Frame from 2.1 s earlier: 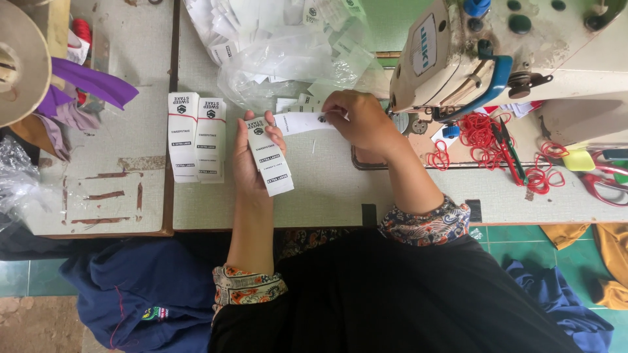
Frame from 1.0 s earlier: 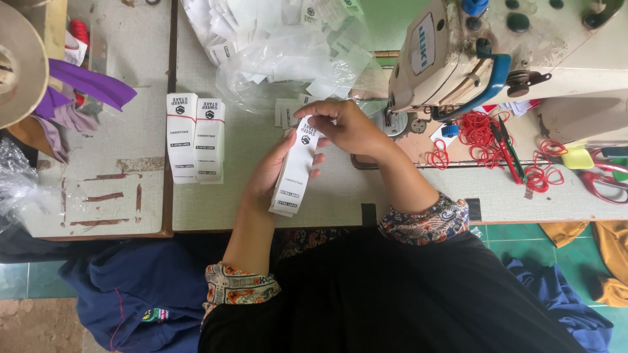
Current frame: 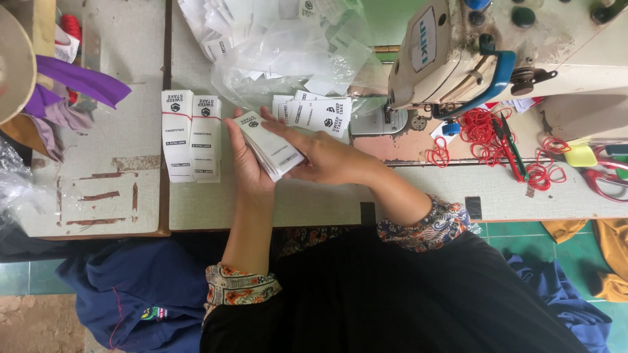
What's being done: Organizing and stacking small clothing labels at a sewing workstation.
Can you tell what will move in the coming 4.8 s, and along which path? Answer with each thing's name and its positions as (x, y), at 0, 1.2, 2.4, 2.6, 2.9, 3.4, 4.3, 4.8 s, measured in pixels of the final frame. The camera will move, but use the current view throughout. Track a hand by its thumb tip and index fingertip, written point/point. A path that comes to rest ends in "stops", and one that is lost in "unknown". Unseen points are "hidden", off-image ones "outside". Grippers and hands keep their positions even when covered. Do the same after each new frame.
thick stack of white labels: (268, 144) (283, 155) (303, 171) (314, 159) (319, 160) (316, 171) (321, 173) (318, 190)
left hand: (228, 123)/(241, 110) (261, 120)/(275, 110) (320, 174)/(309, 117) (310, 172)/(303, 156) (312, 175)/(302, 168) (306, 179)/(299, 173) (316, 179)/(306, 171) (319, 180)/(323, 173)
right hand: (287, 170)/(258, 115) (329, 118)/(315, 106) (315, 158)/(295, 149) (326, 159)/(316, 150) (356, 148)/(363, 118) (323, 180)/(311, 166) (333, 177)/(324, 167) (422, 144)/(435, 143)

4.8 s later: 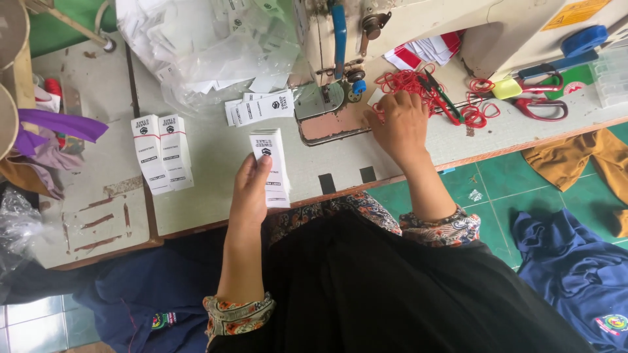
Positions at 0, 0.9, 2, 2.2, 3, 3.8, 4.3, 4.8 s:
thick stack of white labels: (271, 168) (265, 172) (244, 142) (234, 143) (250, 161) (242, 139) (251, 147) (252, 149)
red rubber band: hidden hidden hidden hidden (251, 143) (241, 127) (254, 140) (257, 136)
left hand: (267, 157)/(274, 154) (254, 163)/(259, 154) (238, 142)/(247, 134) (225, 133)/(235, 128) (252, 144)/(252, 143) (231, 126)/(221, 115) (246, 137)/(244, 128) (237, 136)/(243, 137)
right hand: (371, 115)/(382, 112) (348, 114)/(351, 114) (253, 111)/(230, 95) (249, 112)/(238, 90) (248, 149)/(242, 139) (237, 117)/(233, 105) (244, 127)/(241, 119) (248, 127)/(244, 121)

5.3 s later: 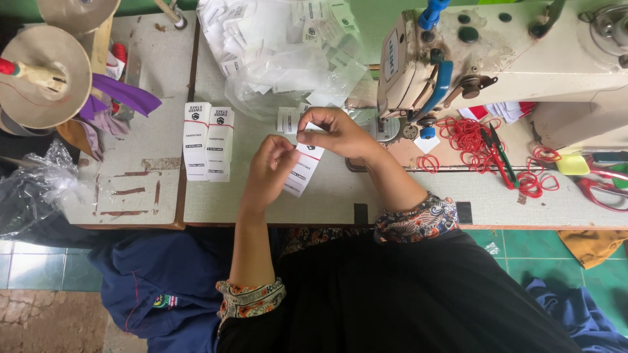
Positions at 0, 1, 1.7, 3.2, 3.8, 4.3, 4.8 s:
thick stack of white labels: (303, 164) (220, 133) (218, 141) stops
red rubber band: (308, 155) (224, 124) stops
loose bunch of white labels: hidden hidden hidden hidden (296, 91) (308, 134) (304, 140)
thin stack of white labels: hidden hidden hidden hidden hidden (280, 85) (278, 108)
clear plastic bag of labels: (281, 53) (281, 53) (281, 53) (267, 13) (276, 35) (284, 45) (284, 45)
left hand: (297, 153)/(291, 150) (234, 130)/(202, 117) (291, 124)/(288, 114) (296, 110)/(274, 72) (294, 112)/(273, 75) (309, 106)/(265, 87) (281, 128)/(260, 109)
right hand: (298, 139)/(296, 133) (314, 115)/(314, 101) (316, 96)/(317, 79) outside/(298, 8) (313, 82)/(294, 64) (329, 139)/(325, 119) (329, 132)/(325, 113)

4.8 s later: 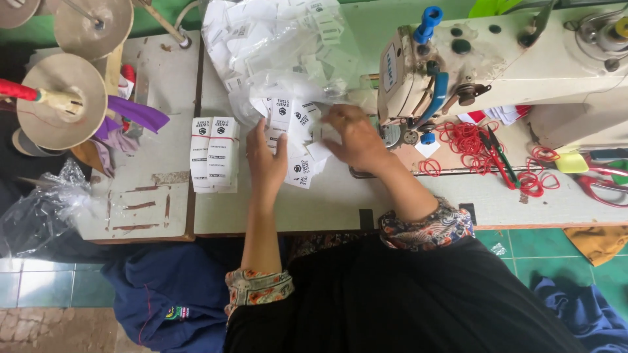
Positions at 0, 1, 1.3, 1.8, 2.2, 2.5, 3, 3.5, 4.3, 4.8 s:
loose bunch of white labels: (305, 147) (321, 155) (311, 145) (315, 153) (315, 129) stops
thin stack of white labels: (279, 118) (276, 120) (277, 119) (280, 130) (291, 138) (292, 138) (293, 139) (298, 144) (274, 159) (273, 159)
left hand: (283, 137)/(262, 119) (280, 139)/(274, 134) (278, 128)/(265, 121) (284, 130)/(282, 138) (291, 141)/(289, 141) (291, 141)/(289, 141) (293, 145)/(291, 142) (292, 144)/(292, 136) (255, 146)/(257, 125) (256, 144)/(264, 129)
right hand: (329, 139)/(324, 121) (316, 143)/(317, 133) (317, 159)/(309, 149) (314, 134)/(312, 126) (307, 142)/(302, 141) (304, 144)/(299, 142) (308, 139)/(304, 141) (299, 151)/(296, 139) (346, 159)/(337, 142) (346, 154)/(343, 141)

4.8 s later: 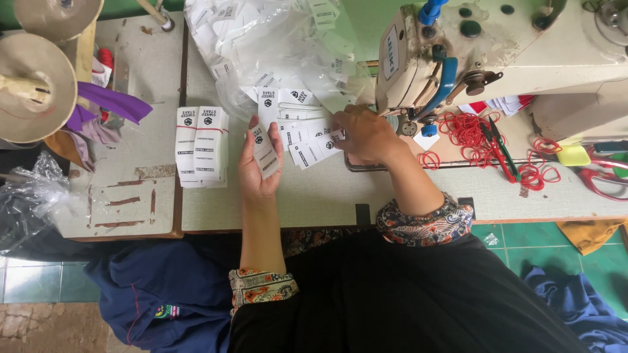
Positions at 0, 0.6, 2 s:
left hand: (246, 134)/(254, 118) (260, 131)/(260, 114) (248, 127)/(258, 115)
right hand: (340, 145)/(337, 131) (328, 135)/(322, 132) (325, 145)/(329, 132)

